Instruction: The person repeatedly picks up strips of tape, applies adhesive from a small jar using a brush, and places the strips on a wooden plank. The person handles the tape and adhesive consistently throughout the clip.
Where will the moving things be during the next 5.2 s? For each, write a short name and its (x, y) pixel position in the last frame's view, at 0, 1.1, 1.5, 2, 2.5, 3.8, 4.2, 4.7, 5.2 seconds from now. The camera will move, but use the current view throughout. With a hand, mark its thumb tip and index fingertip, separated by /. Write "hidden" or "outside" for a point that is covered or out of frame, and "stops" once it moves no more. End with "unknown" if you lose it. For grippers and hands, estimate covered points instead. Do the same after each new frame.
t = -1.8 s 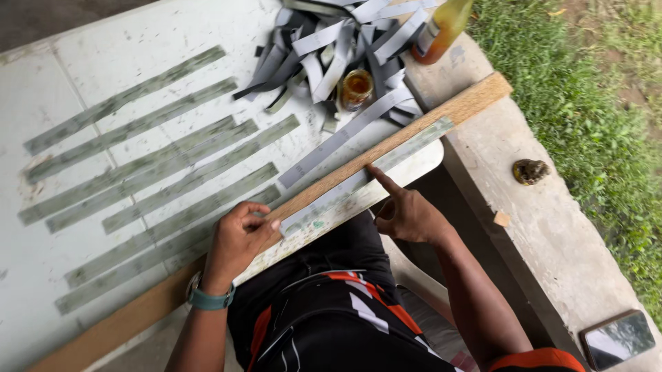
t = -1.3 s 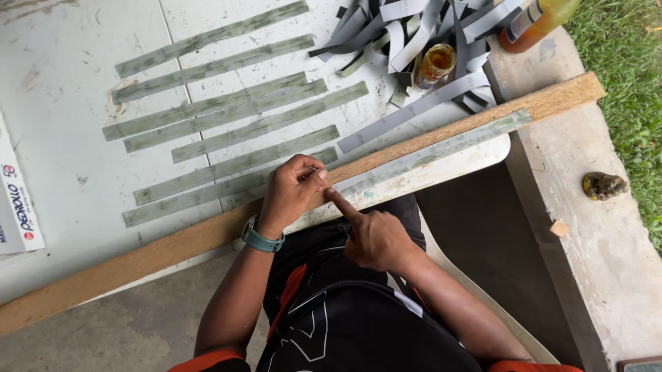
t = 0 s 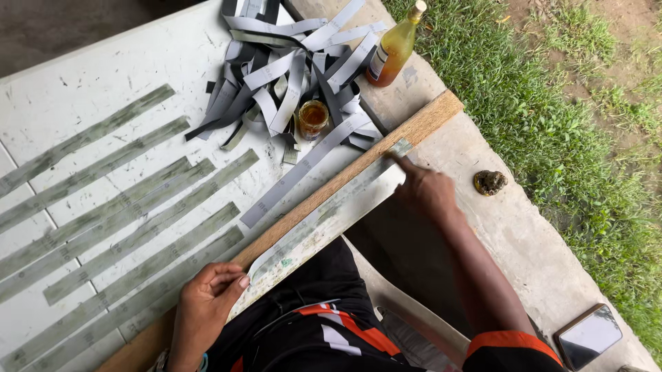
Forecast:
grey tape strip: (327, 210) (318, 204) (322, 208) (318, 203) (322, 200) (322, 191) (322, 199) stops
left hand: (243, 279)/(241, 271) (235, 272)/(227, 256) (235, 275)/(224, 258) (236, 267)/(229, 252) (233, 264)/(225, 247) (221, 258)/(213, 240) (252, 266)/(232, 242) (246, 266)/(221, 240) (228, 262)/(223, 245)
right hand: (397, 175)/(389, 150) (324, 130)/(322, 107) (354, 246)/(334, 194) (312, 238)/(298, 214) (317, 127)/(306, 105) (286, 295)/(261, 250) (327, 117)/(322, 94) (324, 190)/(313, 146) (274, 296)/(250, 255)

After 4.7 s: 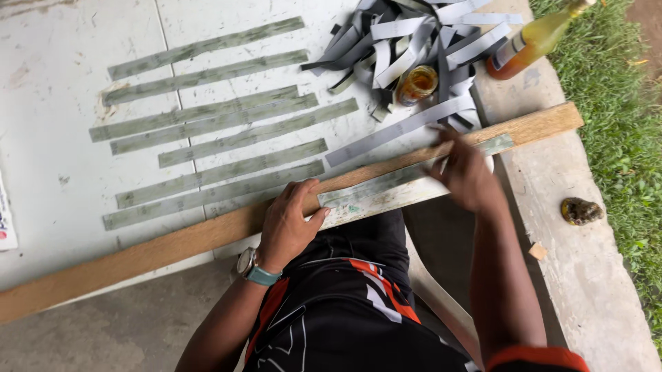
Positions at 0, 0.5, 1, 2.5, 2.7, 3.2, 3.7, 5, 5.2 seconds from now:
grey tape strip: (416, 172) (422, 167) (406, 169) (288, 166) (248, 181) (225, 193) (222, 190) (230, 206) (230, 206)
grey tape strip: (397, 129) (397, 129) (397, 129) (397, 129) (397, 129) (397, 129) (397, 129) (415, 183) (416, 178)
left hand: (328, 209)/(316, 178) (315, 200)/(315, 183) (319, 202)/(318, 194) (196, 186)/(189, 176) (144, 211)/(138, 202) (99, 213)/(106, 200) (96, 217)/(96, 212) (347, 207)/(338, 194) (344, 207)/(334, 191)
right hand: (422, 166)/(428, 122) (344, 245)/(335, 201) (406, 206)/(414, 167) (372, 159)/(348, 122) (339, 163)/(312, 133) (356, 141)/(331, 104) (362, 135)/(328, 101) (506, 153)/(530, 130) (513, 141)/(553, 106)

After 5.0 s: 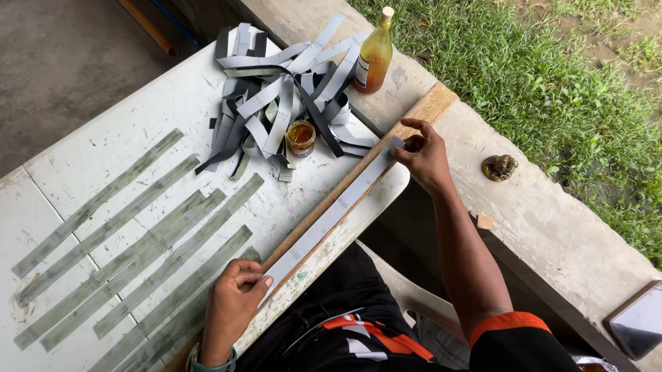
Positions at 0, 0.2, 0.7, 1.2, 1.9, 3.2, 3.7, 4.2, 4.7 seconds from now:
grey tape strip: (331, 216) (323, 215) (317, 224) (320, 225) (321, 224) (312, 225) (309, 224) (310, 227) (308, 235)
left hand: (270, 277)/(259, 267) (266, 279)/(253, 267) (260, 281)/(259, 283) (261, 290)/(252, 272) (253, 294)/(246, 277) (247, 281)/(238, 270) (242, 280)/(234, 268) (248, 289)/(235, 276) (248, 292)/(237, 283)
right hand: (391, 153)/(400, 123) (385, 144)/(394, 102) (316, 136)/(292, 133) (362, 139)/(339, 129) (408, 191)/(394, 147) (328, 123)/(305, 120) (340, 139)/(319, 137) (347, 283)/(328, 215) (304, 342)/(271, 288)

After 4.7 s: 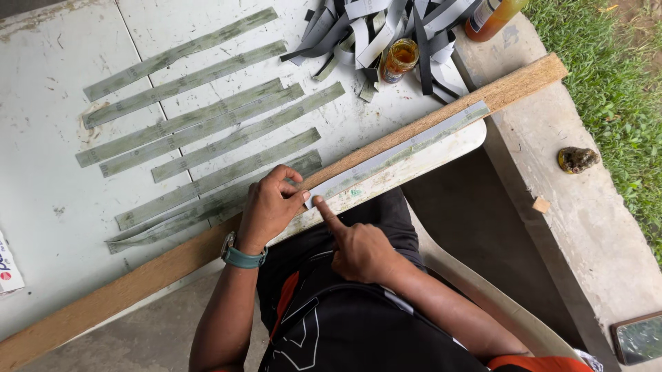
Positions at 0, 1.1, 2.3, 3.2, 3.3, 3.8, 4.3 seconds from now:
left hand: (307, 192)/(298, 179) (301, 198)/(294, 184) (297, 195)/(293, 181) (296, 198)/(286, 180) (295, 199)/(285, 181) (301, 196)/(288, 178) (285, 185)/(274, 170)
right hand: (346, 254)/(328, 196) (461, 168)/(473, 116) (434, 67)/(412, 54) (453, 163)/(460, 110) (445, 169)/(456, 118) (382, 218)/(389, 149) (333, 239)/(314, 182)

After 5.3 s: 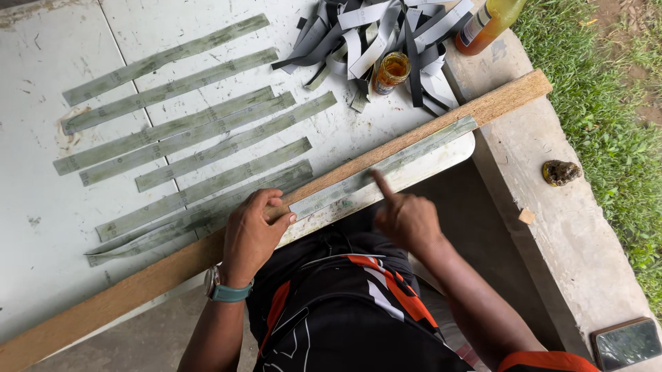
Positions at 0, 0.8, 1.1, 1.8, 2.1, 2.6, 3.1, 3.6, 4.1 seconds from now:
grey tape strip: (383, 167) (375, 162) (372, 165) (386, 162) (384, 161) (374, 165) (369, 174) stops
left hand: (294, 216)/(278, 192) (279, 206)/(270, 191) (276, 209)/(267, 192) (274, 197)/(268, 186) (274, 194)/(269, 184) (294, 212)/(285, 199) (291, 218)/(282, 206) (280, 215)/(273, 207) (281, 218)/(275, 206)
right hand: (390, 209)/(380, 165) (408, 83)/(408, 65) (395, 89)/(393, 73) (348, 242)/(329, 184) (324, 240)/(295, 203) (411, 187)/(409, 143) (444, 168)/(439, 136) (464, 155)/(456, 128) (436, 173)/(433, 142)

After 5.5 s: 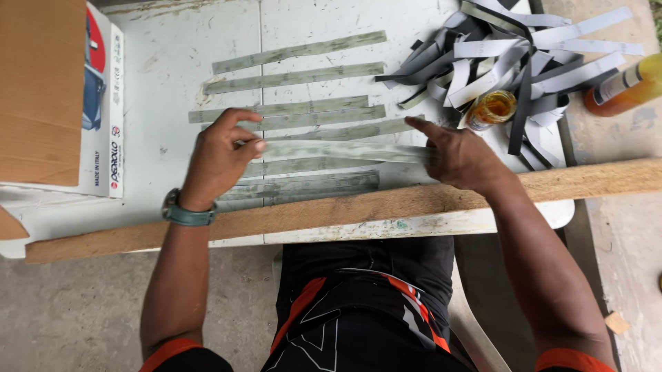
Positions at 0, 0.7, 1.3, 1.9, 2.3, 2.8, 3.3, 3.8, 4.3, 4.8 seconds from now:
grey tape strip: (344, 151) (307, 176) stops
grey tape strip: hidden hidden (517, 14) (543, 180) (499, 224) (487, 225) (482, 220) (492, 218) (494, 218) (487, 218)
left hand: (263, 143)/(258, 120) (209, 167)/(219, 158) (294, 148)/(281, 113) (517, 189)/(527, 190) (410, 225)/(407, 211) (390, 225)/(386, 212) (387, 223)/(381, 209) (386, 225)/(382, 210) (384, 221)/(382, 214) (389, 216)/(387, 213)
right hand: (430, 163)/(410, 117) (455, 130)/(454, 95) (526, 31)/outside outside (610, 214)/(653, 195) (570, 167)/(549, 137) (554, 143)/(524, 130) (605, 274)/(635, 214) (547, 273)/(584, 214) (543, 159)/(559, 140)

